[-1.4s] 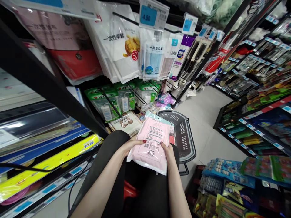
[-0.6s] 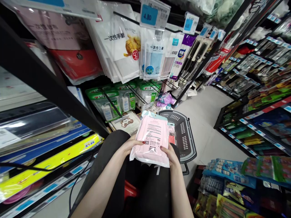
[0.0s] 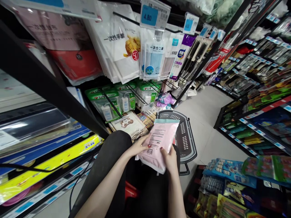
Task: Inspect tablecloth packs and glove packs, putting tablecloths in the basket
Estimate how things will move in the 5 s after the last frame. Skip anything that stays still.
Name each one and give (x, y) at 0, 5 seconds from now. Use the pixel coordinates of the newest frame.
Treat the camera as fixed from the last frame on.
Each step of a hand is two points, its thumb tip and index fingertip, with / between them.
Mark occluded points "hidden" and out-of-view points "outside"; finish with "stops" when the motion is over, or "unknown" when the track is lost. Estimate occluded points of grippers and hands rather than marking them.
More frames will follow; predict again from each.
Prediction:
pink tablecloth packs: (159, 144) (167, 128)
stack of white glove packs: (116, 45) (160, 73)
left hand: (150, 147)/(151, 136) (145, 59)/(140, 54)

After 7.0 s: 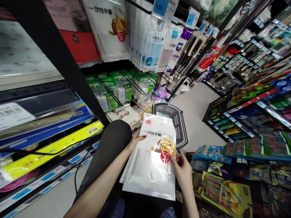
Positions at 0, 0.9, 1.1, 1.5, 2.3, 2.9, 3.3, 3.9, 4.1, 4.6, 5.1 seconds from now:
white glove pack: hidden (182, 156) (203, 166) (158, 154) (155, 155) (155, 156) (158, 152) hidden hidden hidden hidden
white glove pack: hidden hidden hidden hidden hidden hidden (204, 169) (157, 155) (157, 153) stops
left hand: (145, 136)/(146, 127) (147, 137)/(147, 130) (147, 138)/(147, 130) (145, 138)/(145, 130) (143, 134)/(149, 134) stops
right hand: (171, 157)/(175, 158) (202, 151)/(202, 152) (205, 165)/(208, 158) (138, 150)/(138, 149) (172, 155)/(174, 155) (179, 156)/(180, 153) (216, 168)/(217, 167) (139, 147)/(139, 144) (140, 147)/(142, 142) (172, 150)/(176, 144) (172, 150)/(174, 143)

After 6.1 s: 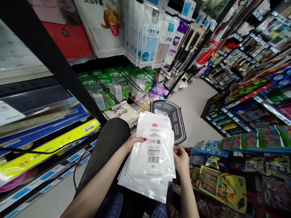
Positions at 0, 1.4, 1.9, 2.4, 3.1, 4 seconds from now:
white glove pack: hidden (201, 162) (146, 155) (151, 150) (154, 150) (151, 150)
right hand: (172, 150)/(173, 152) (199, 151)/(196, 151) (168, 142)/(174, 145) (167, 148)/(170, 152) (170, 148)/(171, 148) (171, 151)/(172, 154)

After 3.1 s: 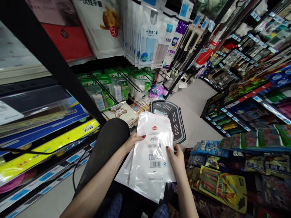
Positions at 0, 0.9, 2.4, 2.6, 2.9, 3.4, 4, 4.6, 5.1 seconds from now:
stack of white glove packs: (148, 156) (148, 156) (134, 160) (130, 162) (131, 160) (147, 156) (148, 155) (148, 153) (150, 155)
white glove pack: hidden hidden (150, 161) (150, 156) (153, 155) (152, 149) (153, 149) (152, 148) (154, 150)
right hand: (169, 147)/(170, 148) (170, 150)/(171, 153) (150, 138)/(148, 138) (154, 143)/(155, 136) (168, 149)/(172, 154) (171, 147)/(171, 151) (171, 150)/(172, 152) (191, 154)/(191, 153) (182, 151)/(180, 153)

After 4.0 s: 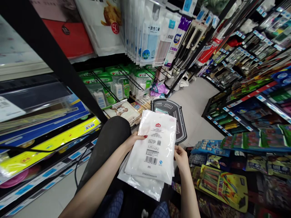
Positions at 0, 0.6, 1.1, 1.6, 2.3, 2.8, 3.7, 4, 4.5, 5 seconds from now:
white glove pack: hidden (181, 166) (186, 165) (154, 152) (155, 151) (152, 150) (151, 150) (151, 150) (151, 150) (156, 150)
white glove pack: hidden hidden hidden hidden hidden hidden hidden hidden (190, 153) (217, 179)
right hand: (172, 149)/(174, 151) (192, 153)/(192, 152) (184, 151)/(182, 152) (151, 156)/(158, 137) (177, 146)/(176, 147) (174, 145)/(174, 145) (174, 145)/(176, 147) (177, 146)/(178, 150) (209, 152)/(209, 154) (227, 168)/(228, 169)

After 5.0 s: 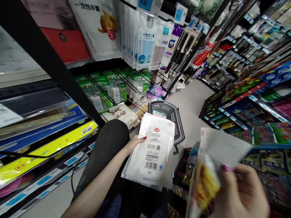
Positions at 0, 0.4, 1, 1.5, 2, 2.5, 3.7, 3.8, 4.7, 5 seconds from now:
stack of white glove packs: (151, 151) (141, 152) (145, 152) (148, 152) (150, 153) (150, 156) stops
white glove pack: (210, 176) (152, 154) (153, 154) (151, 153) (152, 154) (148, 155) (147, 155) stops
left hand: (147, 139)/(149, 137) (146, 139)/(148, 133) (144, 135)/(148, 134) (147, 141)/(149, 137) (146, 141)/(148, 138) (143, 140)/(146, 137) (143, 140)/(145, 136) stops
right hand: (219, 164)/(220, 166) (146, 128)/(147, 130) (157, 158)/(164, 141) (156, 156)/(164, 142) (174, 148)/(173, 149) (174, 145)/(172, 146) (172, 148)/(173, 149) (173, 148)/(174, 149) (172, 149)/(175, 149) (170, 150)/(172, 149)

